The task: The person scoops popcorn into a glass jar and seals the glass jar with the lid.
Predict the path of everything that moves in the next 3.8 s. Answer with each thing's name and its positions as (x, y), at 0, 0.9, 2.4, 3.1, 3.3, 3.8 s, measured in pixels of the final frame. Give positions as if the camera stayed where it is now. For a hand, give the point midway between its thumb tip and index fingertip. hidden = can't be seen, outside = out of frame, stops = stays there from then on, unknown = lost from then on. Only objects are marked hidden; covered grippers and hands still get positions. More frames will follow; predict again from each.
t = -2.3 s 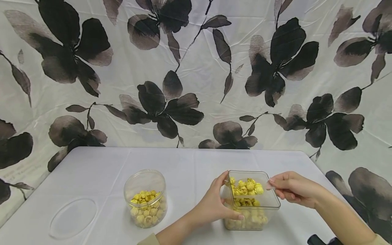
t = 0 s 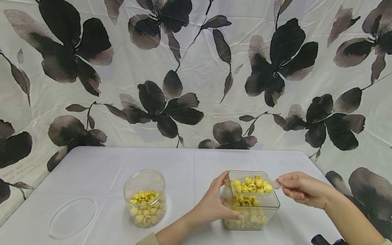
clear plastic scoop: (254, 186) (255, 181) (238, 168) (211, 165) (199, 165) (172, 170)
left hand: (229, 189) (229, 190) (183, 176) (123, 182) (125, 183) (132, 188)
right hand: (270, 184) (271, 179) (257, 167) (228, 161) (218, 161) (189, 161)

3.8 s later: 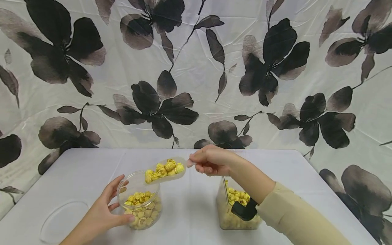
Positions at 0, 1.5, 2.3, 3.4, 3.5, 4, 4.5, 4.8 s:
clear plastic scoop: (167, 171) (141, 184) (154, 175) (193, 154) (197, 154) (220, 152) (239, 155) (245, 159)
left hand: (126, 190) (128, 192) (128, 193) (114, 182) (111, 180) (120, 171) (154, 172) (182, 177)
right hand: (183, 162) (152, 172) (167, 163) (210, 149) (214, 149) (236, 149) (256, 152) (260, 153)

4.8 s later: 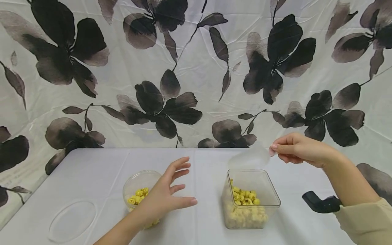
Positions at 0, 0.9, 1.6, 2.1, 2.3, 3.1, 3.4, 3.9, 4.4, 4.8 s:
clear plastic scoop: (250, 159) (257, 172) (252, 187) (253, 191) (253, 192) (250, 193) stops
left hand: (187, 177) (222, 187) (229, 187) stops
right hand: (266, 152) (267, 160) (251, 175) (248, 181) (249, 182) (245, 179) (247, 180) (251, 181) stops

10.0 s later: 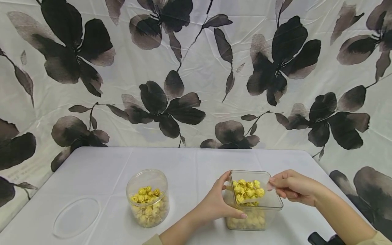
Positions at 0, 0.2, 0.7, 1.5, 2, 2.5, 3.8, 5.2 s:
clear plastic scoop: (251, 190) (251, 190) (251, 190) (253, 189) (254, 188) (254, 187) (256, 187) (251, 182)
right hand: (261, 185) (262, 185) (262, 185) (267, 185) (268, 185) (269, 184) (272, 185) (266, 179)

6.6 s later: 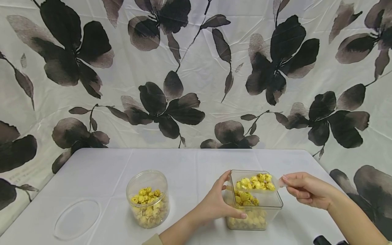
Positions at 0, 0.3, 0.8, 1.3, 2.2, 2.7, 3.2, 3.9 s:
clear plastic scoop: (257, 183) (257, 181) (256, 177) (252, 173) (243, 166) (228, 161) (211, 160) (190, 164)
left hand: (232, 187) (231, 187) (231, 187) (227, 187) (204, 180) (177, 174) (141, 171) (129, 185)
right hand: (274, 180) (274, 179) (274, 175) (270, 172) (262, 164) (247, 159) (230, 156) (209, 157)

